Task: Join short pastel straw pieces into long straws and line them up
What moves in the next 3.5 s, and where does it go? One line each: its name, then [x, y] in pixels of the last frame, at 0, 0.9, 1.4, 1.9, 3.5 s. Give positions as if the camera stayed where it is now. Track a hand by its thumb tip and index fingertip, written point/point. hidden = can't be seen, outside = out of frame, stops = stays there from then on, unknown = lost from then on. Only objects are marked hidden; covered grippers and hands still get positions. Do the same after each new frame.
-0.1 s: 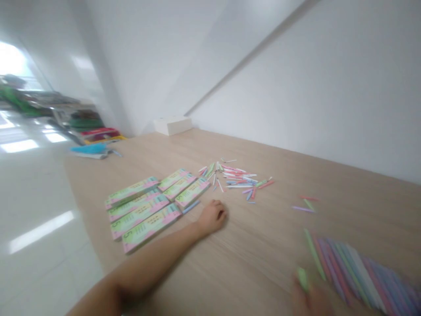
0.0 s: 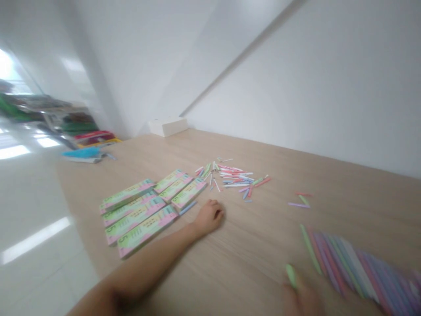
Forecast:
light green tube barrel: [291, 276] [289, 260] [286, 259] [285, 264] [255, 297]
left hand: [222, 212]/[222, 216] [217, 173]/[215, 173] [216, 176]/[215, 173] [211, 181]/[213, 180] [232, 264]/[244, 290]
right hand: [284, 275]/[280, 274] [287, 263]/[282, 272] [281, 261]/[278, 270] [278, 260]/[275, 265] [245, 289]/[246, 294]

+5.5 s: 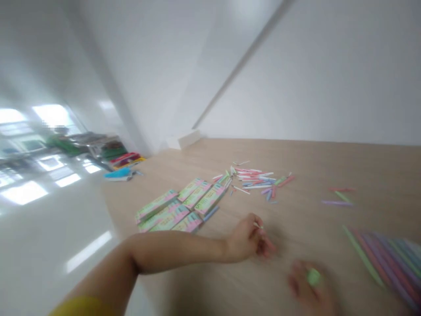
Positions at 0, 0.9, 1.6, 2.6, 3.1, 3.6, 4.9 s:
light green tube barrel: [314, 277] [299, 271] [300, 275] [301, 274] [306, 280] [283, 282] [306, 297]
small pale green insert: [258, 226] [270, 260] [270, 264] [275, 264] [267, 256] [270, 277] hidden
left hand: [270, 230]/[262, 230] [274, 265]/[278, 246] [268, 252]/[268, 255] [273, 263]/[274, 266] [266, 254]/[269, 264] [273, 280]/[277, 286] [215, 186]/[224, 192]
right hand: [294, 260]/[297, 281] [280, 263]/[283, 272] [279, 263]/[284, 273] [281, 260]/[287, 278] [292, 264]/[283, 269] [288, 275]/[286, 254] [291, 281]/[292, 265]

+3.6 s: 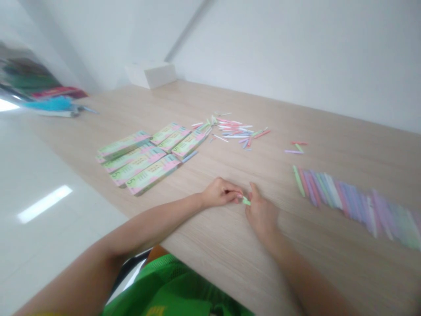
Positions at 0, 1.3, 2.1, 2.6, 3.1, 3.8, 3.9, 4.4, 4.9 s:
light green tube barrel: [246, 201] [263, 204] [268, 192] [259, 193] [255, 188] [249, 194] [248, 195] [256, 196] [264, 198]
thin white refill stick: hidden [225, 138] [225, 138] [225, 138] [244, 159] [237, 190] [237, 190] [248, 192] [261, 195]
left hand: [243, 196]/[244, 201] [199, 124]/[207, 134] [215, 137]/[216, 137] [219, 139]/[225, 140] [233, 161]/[236, 160] [227, 186]/[231, 188] [228, 186]/[231, 189] [248, 202]/[250, 196] [258, 145]/[251, 137]
right hand: [251, 196]/[252, 184] [256, 196]/[259, 187] [264, 192]/[260, 188] [259, 193]/[253, 191] [257, 190]/[256, 190] [253, 195]/[252, 196] [252, 196]/[251, 197] [245, 201]/[243, 201] [259, 197]/[255, 199]

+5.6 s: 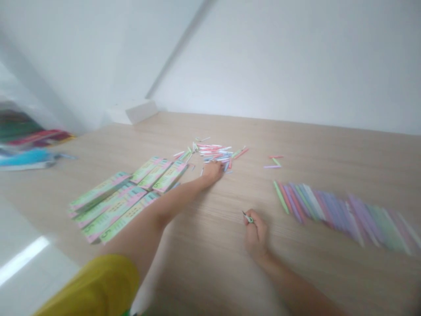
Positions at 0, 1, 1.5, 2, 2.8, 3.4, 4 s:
light green tube barrel: [251, 220] [244, 217] [238, 219] [238, 223] [240, 225] [239, 223] [236, 220]
thin white refill stick: [247, 217] [238, 213] [229, 217] [228, 221] [228, 225] [229, 223] [227, 220]
left hand: [223, 168]/[223, 167] [220, 185]/[222, 184] [213, 210]/[216, 208] [215, 215]/[218, 217] [216, 221]/[219, 224] [217, 219]/[219, 220] [232, 218]/[232, 217]
right hand: [249, 223]/[246, 227] [244, 216]/[242, 220] [238, 220]/[236, 224] [236, 223]/[236, 229] [238, 225]/[237, 229] [238, 223]/[236, 227] [237, 220]/[234, 221]

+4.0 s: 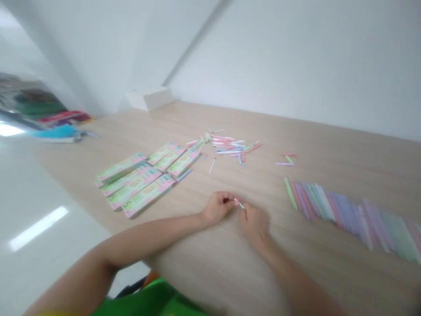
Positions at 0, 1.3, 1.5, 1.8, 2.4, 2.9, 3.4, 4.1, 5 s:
light green tube barrel: [244, 209] [268, 208] [265, 208] [269, 208] [263, 208] [251, 217] [243, 213] [243, 216] [242, 212]
thin white refill stick: [239, 205] [267, 206] [265, 205] [268, 205] [261, 205] [243, 215] [237, 209] [237, 213] [236, 209]
short green tip piece: hidden hidden hidden hidden hidden [235, 207] [220, 197] [219, 199] [224, 196]
right hand: [245, 209]/[242, 210] [259, 209]/[260, 214] [260, 210]/[261, 214] [263, 210]/[263, 213] [261, 207]/[258, 214] [250, 215]/[246, 219] [245, 213]/[244, 217] [244, 216]/[243, 220] [245, 212]/[244, 214]

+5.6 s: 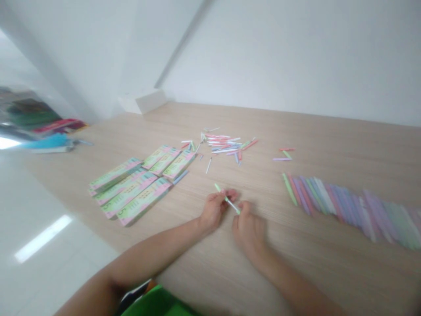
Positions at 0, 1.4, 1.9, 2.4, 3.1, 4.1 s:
light green tube barrel: [238, 212] hidden [236, 218] [237, 223] [239, 233] [242, 235]
left hand: [227, 189]/[233, 194] [227, 216]/[229, 219] [233, 218]/[235, 216] [237, 214]/[245, 189] [230, 229]/[229, 229] [232, 228]/[225, 228]
right hand: [241, 215]/[240, 207] [237, 216]/[237, 214] stops

